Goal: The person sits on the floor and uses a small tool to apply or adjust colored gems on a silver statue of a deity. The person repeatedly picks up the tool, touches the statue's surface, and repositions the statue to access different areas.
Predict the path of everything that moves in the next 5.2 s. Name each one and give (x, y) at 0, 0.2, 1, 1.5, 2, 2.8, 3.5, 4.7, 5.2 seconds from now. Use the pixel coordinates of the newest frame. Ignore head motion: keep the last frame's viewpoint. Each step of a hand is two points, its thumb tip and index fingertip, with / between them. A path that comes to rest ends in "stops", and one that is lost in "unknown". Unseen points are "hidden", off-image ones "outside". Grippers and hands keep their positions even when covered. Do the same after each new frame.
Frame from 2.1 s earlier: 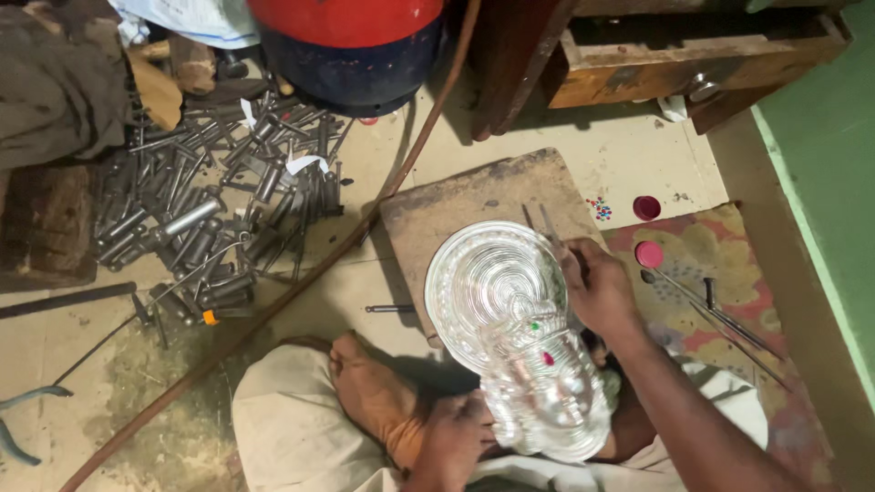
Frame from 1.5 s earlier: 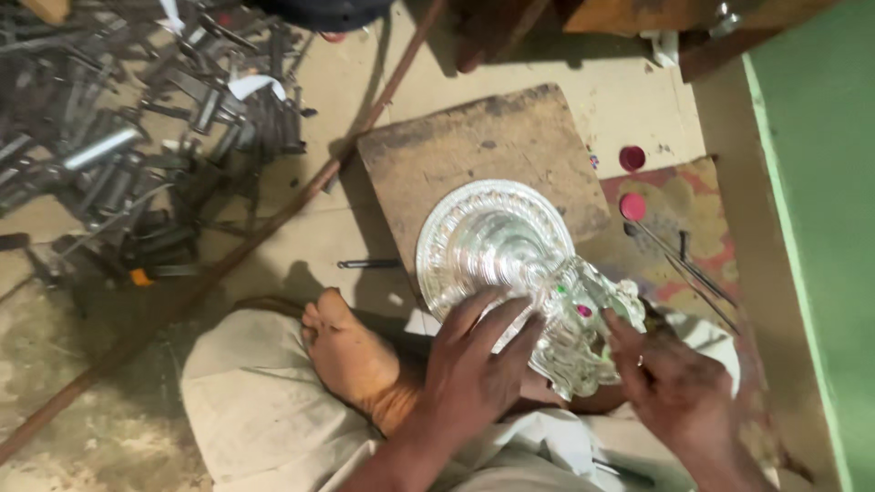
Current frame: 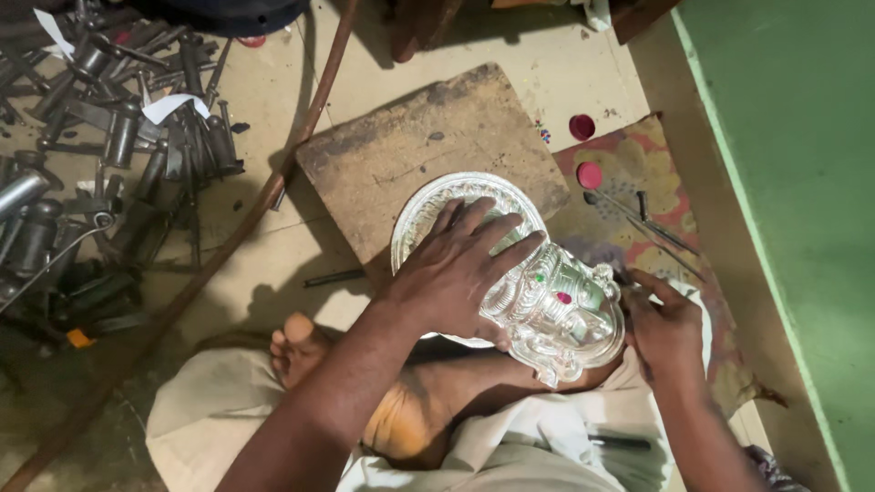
silver deity face statue: (503, 277) (509, 277) (505, 266) (504, 259) (506, 260) (512, 261) (518, 271) (506, 254) (519, 262)
slender metal file: (622, 277) (611, 278) (550, 280) (544, 275) (547, 283) (549, 281) (551, 280) (544, 267) (557, 274)
left hand: (500, 341)/(535, 236) (505, 317)/(531, 246) (521, 308)/(527, 275) (520, 301)/(530, 273) (525, 296)/(531, 272) (522, 298)/(530, 273) (531, 308)/(531, 274) (522, 308)/(532, 272) (520, 298)/(539, 269)
right hand: (632, 296)/(630, 277) (637, 279)/(631, 264) (564, 318)/(562, 292) (560, 323)/(555, 297) (552, 316)/(548, 287) (612, 308)/(610, 285) (569, 315)/(556, 284) stops

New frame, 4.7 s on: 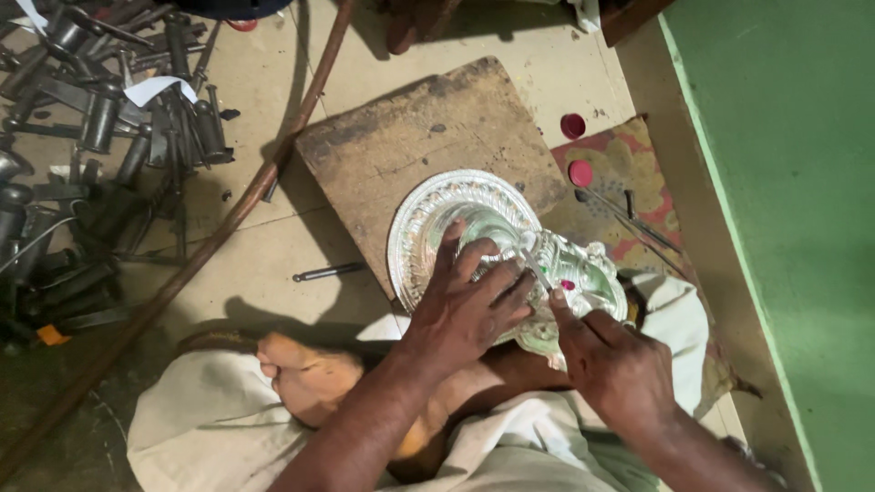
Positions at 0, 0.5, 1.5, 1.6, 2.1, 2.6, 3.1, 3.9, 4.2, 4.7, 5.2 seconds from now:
silver deity face statue: (503, 264) (515, 272) (511, 274) (511, 272) (516, 275) (512, 276) (498, 277) (463, 323) (459, 313) (457, 306) (459, 289)
slender metal file: (543, 277) (557, 286) (592, 295) (567, 279) (554, 279) hidden hidden (581, 312) (512, 317) (499, 316) (489, 292)
left hand: (522, 319)/(532, 283) (519, 309)/(539, 280) (529, 315)/(538, 287) (527, 314)/(538, 286) (524, 312)/(537, 288) (533, 323)/(540, 288) (475, 365)/(435, 339) (459, 375)/(397, 332) (524, 394)/(496, 334) (500, 375)/(488, 332) (496, 351)/(488, 312)
right hand: (567, 328)/(552, 293) (566, 325)/(556, 289) (599, 324)/(593, 301) (589, 336)/(583, 307) (569, 338)/(560, 304) (621, 274)/(622, 262) (606, 254)/(594, 232) (588, 349)/(589, 317) (539, 359)/(529, 328) (538, 361)/(518, 326) (533, 355)/(514, 325)

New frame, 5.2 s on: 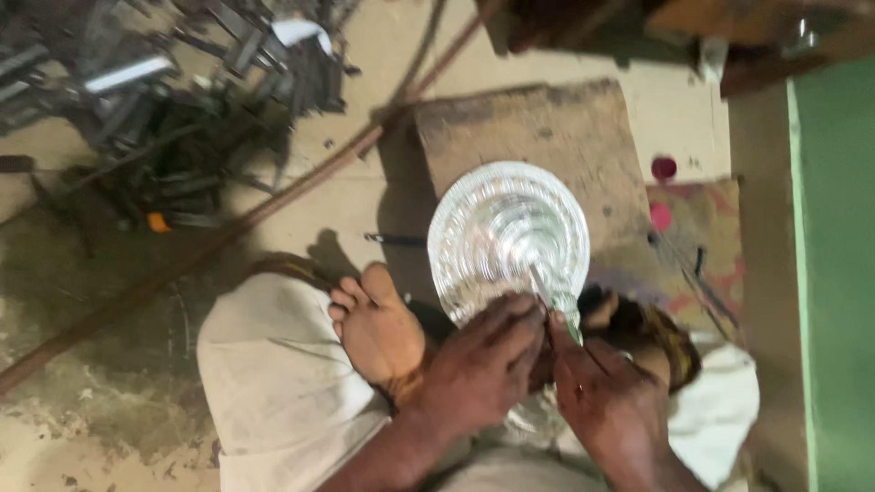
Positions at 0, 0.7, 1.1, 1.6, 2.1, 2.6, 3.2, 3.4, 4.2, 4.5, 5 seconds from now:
silver deity face statue: (514, 287) (515, 296) (513, 289) (512, 293) (526, 305) (529, 307) (534, 302) (537, 299) (528, 290) (532, 298) (522, 298)
slender metal file: (545, 298) (601, 323) (545, 298) (546, 318) (546, 336) (521, 338) (527, 347) (510, 334) (495, 320) (506, 322) (500, 330)
left hand: (538, 354)/(541, 316) (535, 377)/(540, 327) (536, 377)/(539, 327) (541, 368)/(536, 324) (534, 329)/(533, 301) (544, 325)/(543, 309) (534, 319)/(540, 303) (534, 320)/(536, 305) (517, 323)/(517, 308) (531, 327)/(523, 316) (525, 330)/(507, 310)
right hand: (570, 371)/(562, 336) (618, 365)/(619, 330) (573, 368)/(568, 334) (617, 353)/(618, 345) (560, 369)/(551, 336) (539, 369)/(525, 341) (539, 376)/(530, 338) (536, 380)/(523, 343) (533, 359)/(514, 329) (550, 347)/(525, 320) (543, 355)/(514, 332)

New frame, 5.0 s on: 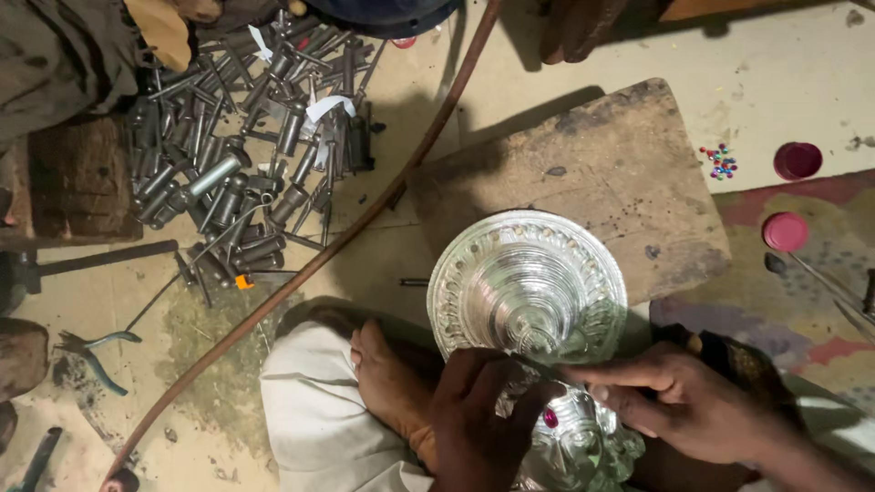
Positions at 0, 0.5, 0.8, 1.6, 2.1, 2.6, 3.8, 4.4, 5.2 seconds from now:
silver deity face statue: (539, 358) (540, 350) (540, 345) (541, 339) (537, 340) (533, 340) (533, 350) (521, 346) (521, 342)
slender metal file: (554, 373) (557, 378) (559, 381) (550, 363) (537, 371) (531, 386) (581, 387) (562, 386) (534, 370)
left hand: (549, 393)/(520, 372) (555, 389)/(499, 324) (556, 388)/(492, 312) (559, 391)/(499, 315) (558, 386)/(498, 317) (554, 384)/(496, 315) (547, 386)/(523, 363) (525, 389)/(529, 370) (533, 380)/(523, 369)
right hand: (610, 408)/(573, 376) (634, 400)/(576, 377) (626, 400)/(580, 380) (601, 371)/(554, 372) (604, 367)/(568, 367) (616, 383)/(575, 376) (621, 418)/(596, 384) (600, 417)/(576, 380) (600, 404)/(559, 368)

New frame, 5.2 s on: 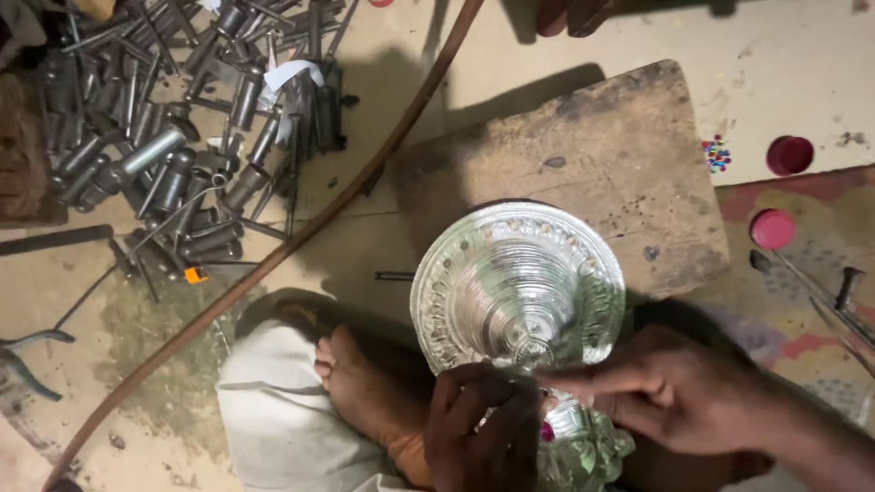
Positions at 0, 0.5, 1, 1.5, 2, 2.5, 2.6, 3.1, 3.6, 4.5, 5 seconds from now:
silver deity face statue: (528, 358) (525, 365) (509, 360) (505, 361) (512, 360) (520, 366) (518, 369) (535, 394) (548, 388) (590, 376) (577, 362)
slender metal file: (533, 379) (587, 395) (571, 391) (565, 384) (545, 371) (545, 370) (549, 379) (728, 423) (659, 451) (801, 460) (826, 489)
left hand: (541, 399)/(532, 389) (528, 410)/(538, 395) (519, 406)/(526, 394) (521, 417)/(524, 405) (523, 415)/(531, 392) (530, 408)/(532, 395) (531, 401)/(531, 389) (524, 419)/(519, 392) (441, 301)/(424, 256) (443, 407)/(409, 338) (545, 444)/(598, 407)
right hand: (602, 414)/(559, 376) (614, 450)/(599, 403) (583, 437)/(585, 388) (576, 445)/(578, 391) (568, 440)/(561, 387) (583, 437)/(566, 387) (596, 444)/(566, 395) (739, 479)/(735, 433) (659, 482)/(645, 473) (779, 424)/(771, 422) (797, 453)/(795, 431)

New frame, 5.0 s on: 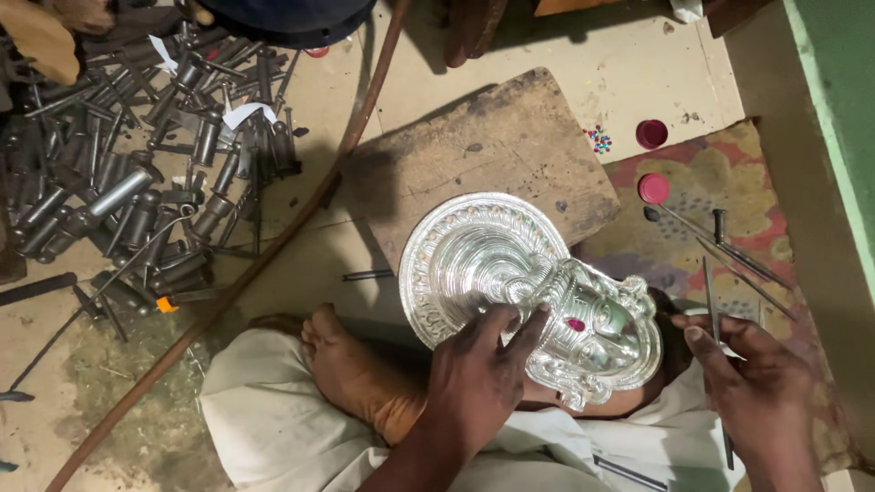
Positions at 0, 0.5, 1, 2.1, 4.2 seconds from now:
slender metal file: (716, 355) (712, 360) (716, 364) (748, 470) hidden
left hand: (512, 357)/(544, 310) (518, 360)/(538, 308) (515, 366)/(535, 302) (544, 331)/(548, 313) (493, 310)/(403, 255)
right hand: (693, 334)/(688, 321) (693, 335)/(687, 325) (698, 338)/(690, 333) (758, 410)/(757, 408) unknown

